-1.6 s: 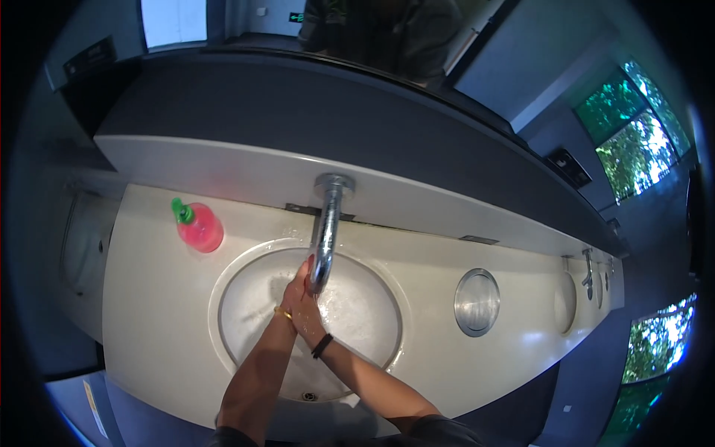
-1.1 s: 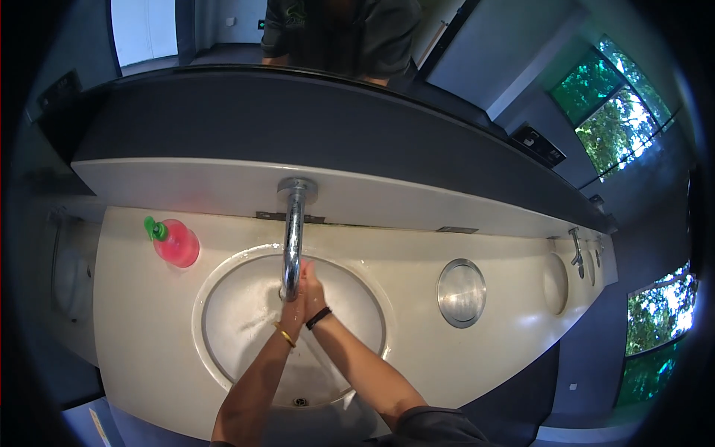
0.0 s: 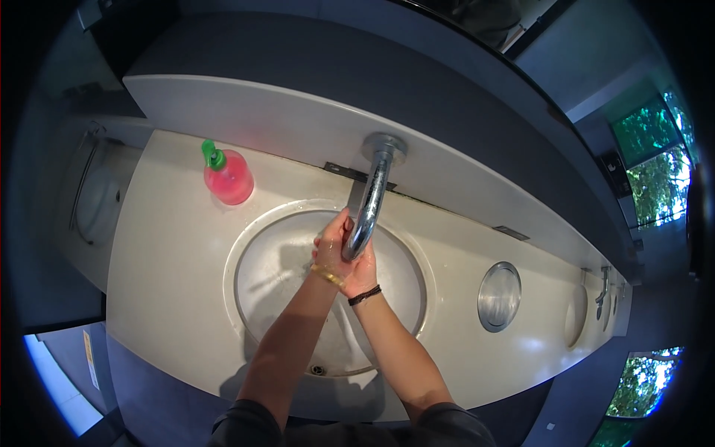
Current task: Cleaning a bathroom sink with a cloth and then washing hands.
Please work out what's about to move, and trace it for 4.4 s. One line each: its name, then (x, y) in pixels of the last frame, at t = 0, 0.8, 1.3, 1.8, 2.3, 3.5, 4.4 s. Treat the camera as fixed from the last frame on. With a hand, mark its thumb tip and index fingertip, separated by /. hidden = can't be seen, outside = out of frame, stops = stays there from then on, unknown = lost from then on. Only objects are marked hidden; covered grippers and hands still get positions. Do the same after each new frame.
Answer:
left hand: (362, 225)/(365, 229) (348, 234)/(355, 241) (368, 264)/(346, 256) (353, 267)/(372, 261) (380, 270)/(377, 259) (390, 284)/(401, 272) (356, 259)/(350, 256)
right hand: (372, 230)/(342, 230) (359, 243)/(342, 237) (338, 225)/(340, 236) (355, 208)/(338, 221) (338, 250)/(342, 253) (322, 264)/(333, 257) (311, 274)/(307, 278)

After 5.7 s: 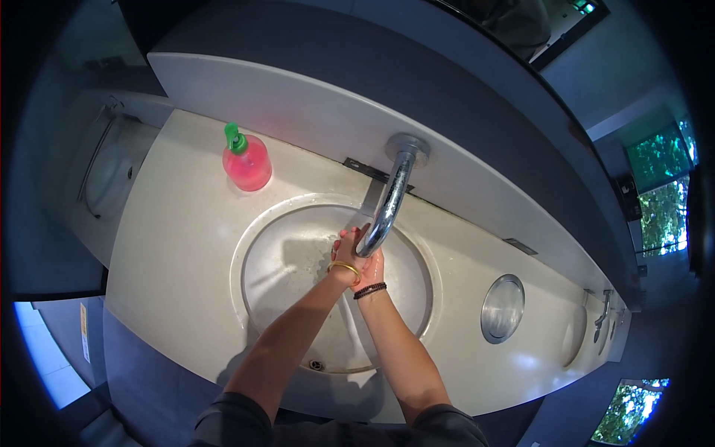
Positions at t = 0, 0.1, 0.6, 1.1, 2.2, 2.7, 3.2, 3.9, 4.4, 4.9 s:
left hand: (370, 235)/(369, 240) (373, 237)/(368, 236) (353, 237)/(352, 246) (356, 244)/(354, 240) (361, 231)/(362, 244) (324, 234)/(334, 242) (333, 229)/(349, 238) (355, 232)/(362, 239) (361, 214)/(363, 229) (367, 227)/(358, 232)
right hand: (374, 233)/(355, 231) (370, 230)/(354, 231) (360, 227)/(343, 235) (369, 236)/(353, 239) (381, 256)/(345, 249) (354, 228)/(342, 240) (333, 227)/(332, 246) (363, 226)/(351, 241) (389, 243)/(393, 237) (365, 223)/(337, 224)

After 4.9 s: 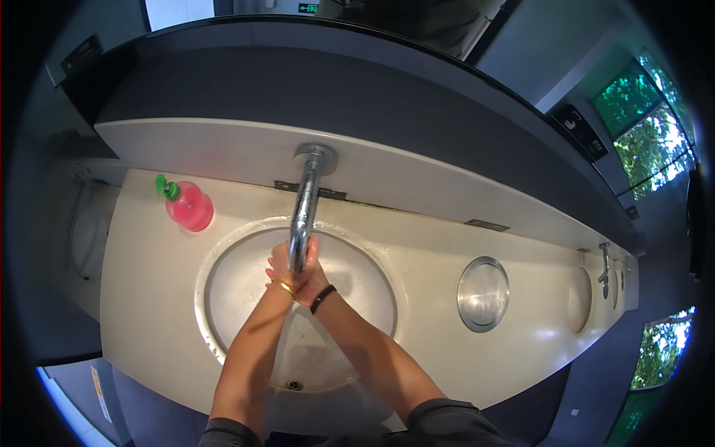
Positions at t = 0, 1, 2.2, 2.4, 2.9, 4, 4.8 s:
brown paper towels: hidden hidden hidden hidden (358, 307) (361, 358) (455, 387)
left hand: (308, 244)/(302, 251) (301, 303)/(286, 305) (319, 353)/(322, 347) (325, 358)/(329, 348) (364, 322)/(366, 298) (352, 362)/(359, 345) (414, 362)/(433, 353)
right hand: (308, 241)/(279, 247) (299, 306)/(303, 307) (463, 85)/(476, 77) (458, 90)/(475, 81) (400, 336)/(400, 316) (485, 108)/(486, 110) (500, 397)/(535, 359)

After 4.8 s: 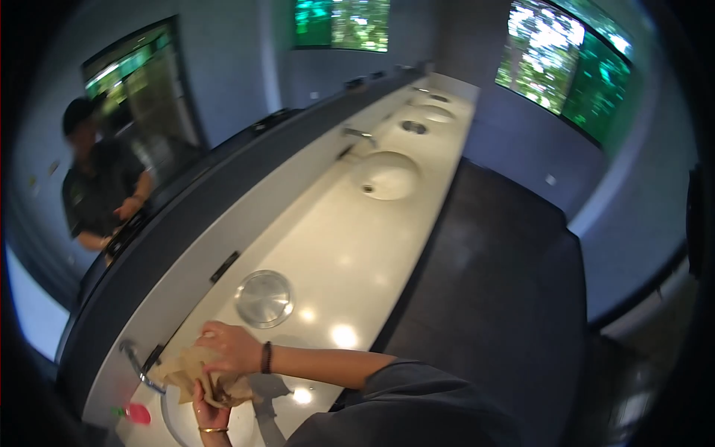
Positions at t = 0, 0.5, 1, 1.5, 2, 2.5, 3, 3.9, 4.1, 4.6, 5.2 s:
brown paper towels: (204, 377) (211, 393) (212, 430) (221, 378) outside outside outside (118, 414) (211, 431) outside (236, 440)
left hand: (194, 380)/(209, 369) (176, 394)/(208, 388) (178, 414)/(218, 409) (186, 418)/(182, 397) (191, 384)/(182, 376) (171, 400)/(171, 395) (198, 402)/(204, 399) (141, 426)/(130, 412) (240, 444)/(236, 431) outside/(183, 438) (185, 420)/(229, 408)
right hand: (206, 367)/(195, 338) (204, 383)/(207, 376) (209, 431)/(196, 416) (209, 357)/(197, 361) outside outside outside (157, 377)/(158, 360) (173, 386)/(178, 375) (169, 355)/(172, 343) (168, 323)/(148, 329)

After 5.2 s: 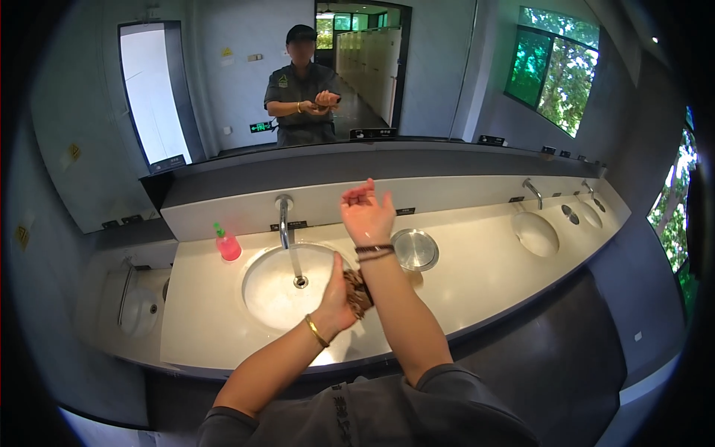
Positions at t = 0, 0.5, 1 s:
brown paper towels: (359, 293) (391, 290) (407, 308)
left hand: (336, 252)/(381, 265) (342, 269)/(358, 275) (371, 280)/(404, 283)
right hand: (387, 189)/(370, 182) (344, 264)/(337, 276) (413, 196)/(385, 195)

